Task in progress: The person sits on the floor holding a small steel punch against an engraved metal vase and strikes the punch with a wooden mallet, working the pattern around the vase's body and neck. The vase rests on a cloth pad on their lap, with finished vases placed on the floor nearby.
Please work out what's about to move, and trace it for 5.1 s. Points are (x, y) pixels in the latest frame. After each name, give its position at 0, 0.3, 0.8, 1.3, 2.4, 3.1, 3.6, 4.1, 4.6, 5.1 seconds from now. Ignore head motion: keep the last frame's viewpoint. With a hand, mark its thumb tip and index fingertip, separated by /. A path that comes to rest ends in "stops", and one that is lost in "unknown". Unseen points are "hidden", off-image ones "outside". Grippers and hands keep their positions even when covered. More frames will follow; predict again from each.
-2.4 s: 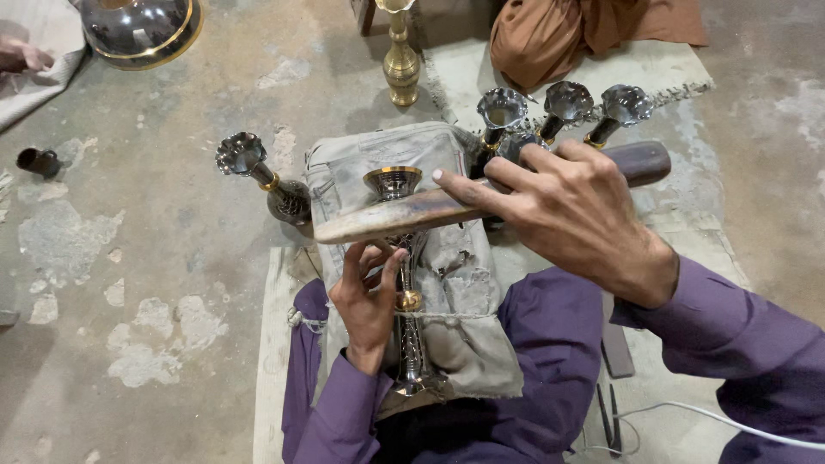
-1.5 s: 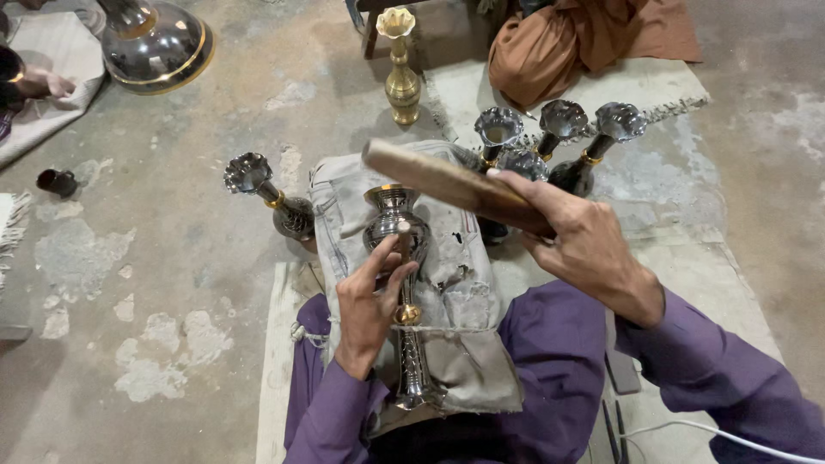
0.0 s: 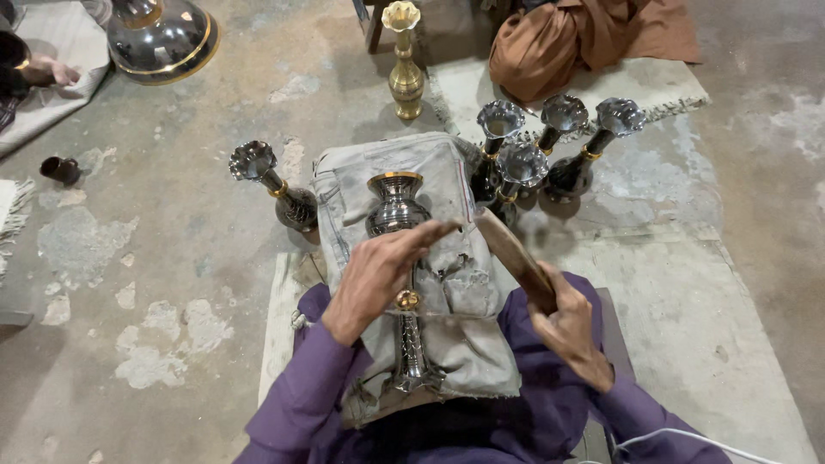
wooden mallet: (522, 267) (450, 371) (411, 405) (563, 285) (545, 238) (521, 216) (476, 191) (474, 187) (494, 184) (534, 201)
small steel punch: (436, 233) (377, 288) (365, 293) (376, 224) (445, 244) (404, 226) (392, 240) (391, 236) (413, 220) (442, 230)
left hand: (417, 254)/(438, 219) (396, 303)/(375, 276) (389, 304)/(365, 283) (391, 252)/(374, 213) (433, 260)/(450, 232) (414, 246)/(406, 212) (407, 249)/(384, 224) (408, 247)/(385, 222) (420, 244)/(410, 210) (434, 251)/(442, 214)
right hand: (530, 300)/(536, 262) (489, 379)/(473, 343) (442, 389)/(426, 372) (488, 325)/(505, 317) (544, 277)/(556, 243) (555, 256)/(554, 212) (527, 204)/(483, 161) (494, 187)/(449, 152) (528, 197)/(497, 155) (545, 241)/(546, 207)

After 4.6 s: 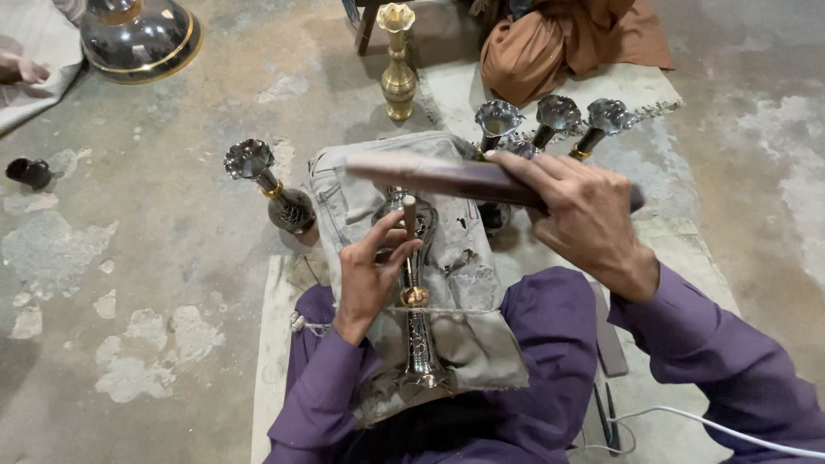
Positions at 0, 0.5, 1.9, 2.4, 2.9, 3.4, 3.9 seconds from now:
wooden mallet: (492, 182) (529, 199) (515, 200) (480, 172) (494, 172) (470, 166) (472, 180)
small steel punch: (410, 219) (441, 228) (392, 230) stops
left hand: (417, 243)/(408, 210) (433, 250)/(441, 212) (405, 250)/(387, 217) (406, 250)/(383, 221) (403, 252)/(376, 227) (403, 251)/(374, 227) (404, 250)/(381, 225)
right hand: (525, 194)/(496, 153) (539, 238)/(541, 204) (536, 213)/(496, 178) (492, 174)/(446, 143) (499, 175)/(444, 146) (493, 171)/(455, 138) (492, 183)/(451, 148)

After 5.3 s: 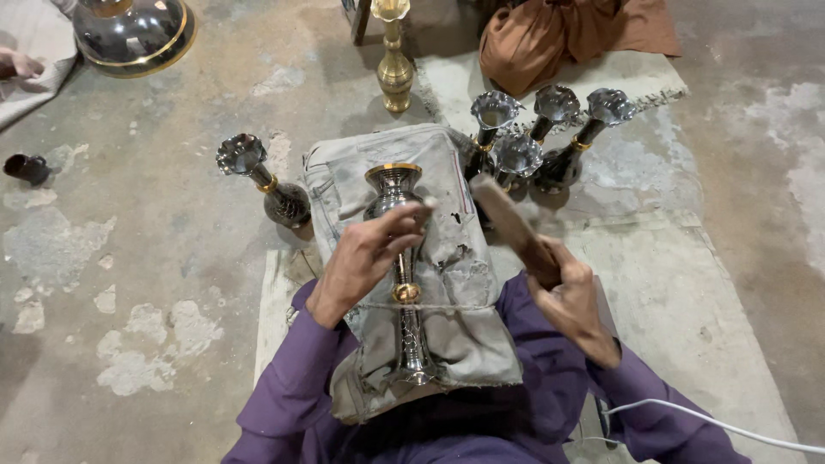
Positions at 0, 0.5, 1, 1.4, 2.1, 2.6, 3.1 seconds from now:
wooden mallet: (522, 238) (531, 203) (507, 195) (534, 184) (520, 221) (510, 232) (512, 214)
small steel punch: (418, 215) (425, 217) (426, 216) (441, 222) (447, 227) (445, 233) (436, 225)
left hand: (420, 241)/(425, 200) (420, 242)/(421, 204) (420, 241)/(421, 201) (430, 243)/(439, 206) (431, 245)/(449, 211) (429, 245)/(451, 217) (424, 245)/(433, 211)
right hand: (530, 274)/(535, 243) (488, 276)/(494, 252) (527, 235)/(516, 184) (532, 239)/(533, 198) (526, 265)/(534, 234) (536, 249)/(545, 229) (542, 239)/(546, 208)

